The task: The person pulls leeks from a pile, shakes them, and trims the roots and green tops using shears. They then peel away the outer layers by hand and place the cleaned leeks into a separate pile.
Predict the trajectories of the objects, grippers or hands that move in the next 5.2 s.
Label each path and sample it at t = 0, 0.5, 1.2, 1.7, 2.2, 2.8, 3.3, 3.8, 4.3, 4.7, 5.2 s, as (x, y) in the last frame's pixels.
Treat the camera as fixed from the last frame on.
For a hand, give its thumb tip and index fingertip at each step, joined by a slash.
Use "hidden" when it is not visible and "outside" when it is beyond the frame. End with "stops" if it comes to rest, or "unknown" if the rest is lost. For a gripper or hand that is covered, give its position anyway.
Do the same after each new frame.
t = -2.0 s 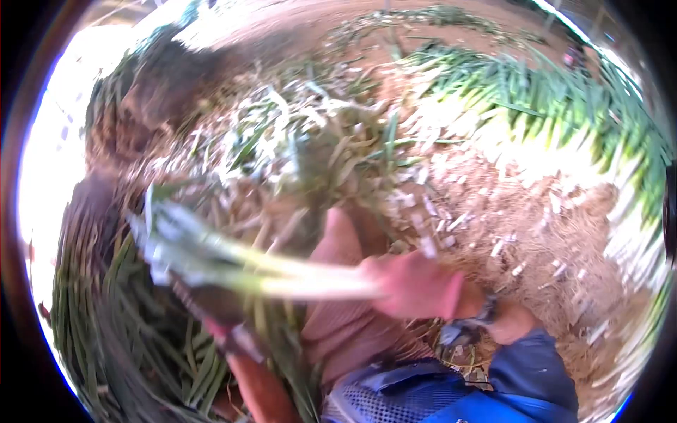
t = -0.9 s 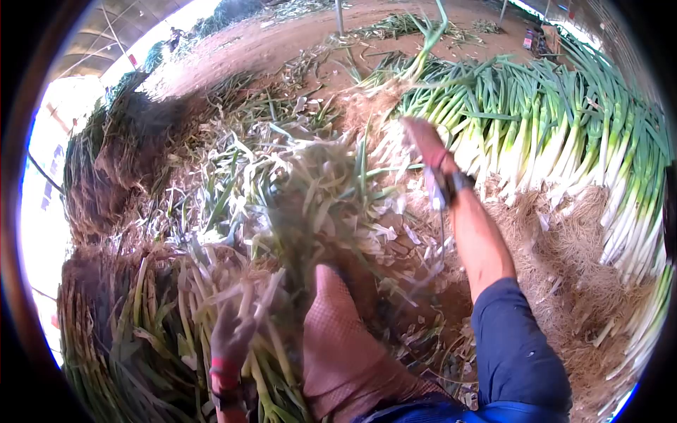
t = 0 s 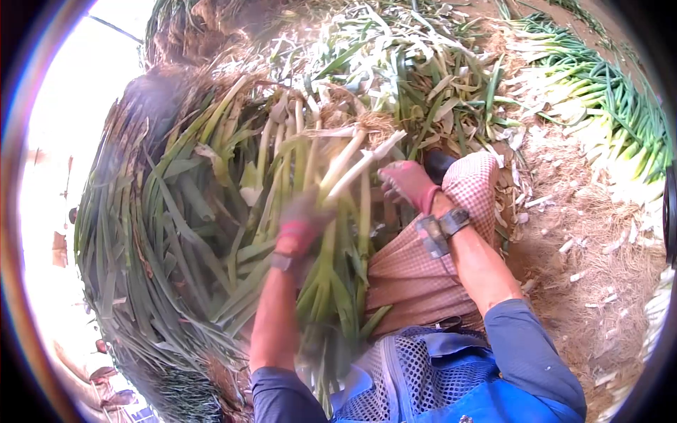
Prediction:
bunch of thick leeks with roots: (326, 206) (326, 214) (338, 227) (300, 243) (259, 250) (96, 320) (152, 287) (220, 246) (214, 267) (240, 265) (285, 255)
yellowed outer leek leaves: hidden hidden hidden (412, 122) (412, 122) (412, 122) outside (401, 1) (389, 41) (458, 36) (559, 108)
left hand: (336, 207)/(313, 186) (342, 213)/(324, 203) (343, 237)/(331, 225) (283, 248)/(279, 228) (248, 233)/(246, 206) (131, 317)/(99, 247) (186, 317)/(146, 245) (246, 292)/(218, 217) (235, 321)/(223, 234) (258, 323)/(246, 236) (281, 312)/(272, 234)
right hand: (379, 165)/(378, 172) (355, 198)/(369, 197) (353, 215)/(347, 218) (317, 228)/(308, 224) (260, 218)/(251, 200) (67, 328)/(63, 262) (176, 183)/outside outside (368, 77)/(343, 76) (475, 25)/(482, 27) (595, 107)/(594, 110)

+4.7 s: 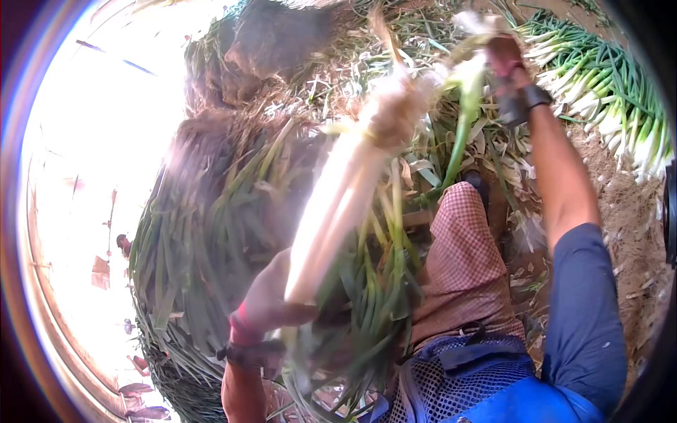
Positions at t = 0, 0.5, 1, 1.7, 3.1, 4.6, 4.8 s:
bunch of thick leeks with roots: (307, 270) (344, 264) (340, 244) (336, 239) (322, 184) (338, 235) (353, 252)
yellowed outer leek leaves: (471, 58) (574, 106) (483, 112) hidden hidden hidden hidden
left hand: (320, 313)/(311, 248) (340, 309)/(332, 248) (349, 285)/(338, 225) (352, 259)/(340, 218) (283, 253)/(243, 179) (262, 270)/(259, 211) (292, 272)/(302, 228)
right hand: (479, 47)/(486, 47) (602, 94)/(601, 98) (477, 120)/(467, 97) (557, 236)/(554, 229) (386, 12)/(354, 6) (537, 221)/(541, 196) (491, 245)/(489, 216)

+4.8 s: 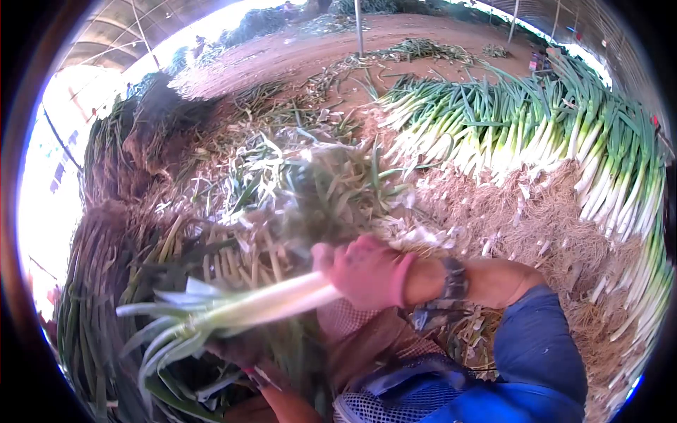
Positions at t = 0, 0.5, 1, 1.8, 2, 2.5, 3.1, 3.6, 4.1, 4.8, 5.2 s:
bunch of thick leeks with roots: (241, 309) (258, 235) (421, 53) hidden hidden hidden hidden hidden hidden hidden hidden
bunch of long leafy leeks: hidden hidden hidden (286, 294) (286, 294) (281, 281) (277, 290) (279, 264) (276, 275) (255, 303) (248, 302)
left hand: (200, 338)/(200, 300) (204, 250)/(211, 225) (350, 139)/(337, 133) (285, 316)/(284, 315) (285, 322)/(283, 320) (267, 299)/(254, 298) (266, 293)/(265, 295) (253, 296)/(255, 296) (249, 304)/(250, 303) (255, 294)/(264, 294) (251, 290)/(257, 292)
right hand: (348, 278)/(340, 258) (364, 244)/(361, 227) (408, 75)/(406, 83) (313, 222)/(313, 221) (285, 254)/(290, 259) (274, 273)/(279, 271) (270, 289)/(273, 284) (268, 251)/(267, 253) (258, 266)/(254, 264) (250, 314)/(258, 286) (266, 266)/(268, 262)

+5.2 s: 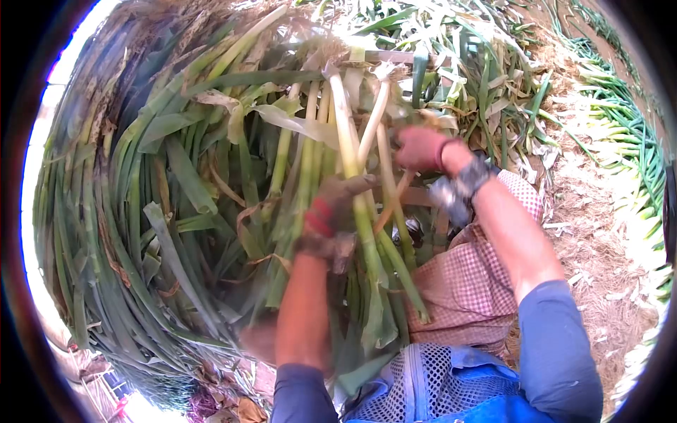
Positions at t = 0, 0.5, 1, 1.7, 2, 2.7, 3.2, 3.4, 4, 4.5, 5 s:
bunch of long leafy leeks: (361, 201) (356, 201) (371, 201) (410, 188) (409, 185) (385, 167) (420, 181) (439, 174) (455, 177) (438, 194) (464, 179)
slender curved leek: hidden hidden hidden (349, 216) (349, 216) (349, 216) (349, 216) (349, 216) (358, 217) (365, 255) (359, 218)
pale torn leek leaf: (297, 125) (297, 125) (297, 125) (321, 133) (204, 66) hidden hidden hidden hidden hidden hidden
left hand: (369, 176)/(371, 178) (366, 177)/(370, 180) (384, 185)/(378, 187) (317, 132)/(307, 117) (228, 58)/(221, 60) (351, 170)/(341, 174) (356, 175)/(347, 186) (358, 174)/(344, 185) (374, 215)/(354, 226) (380, 257)/(364, 270) (378, 218)/(361, 230)
right hand: (404, 145)/(404, 136) (402, 140)/(414, 135) (388, 140)/(377, 140) (419, 156)/(406, 145) (414, 145)/(402, 137) (383, 127)/(378, 130) (421, 147)/(407, 148) (440, 149)/(423, 137) (446, 147)/(431, 128) (440, 161)/(412, 132) (468, 142)/(442, 132)

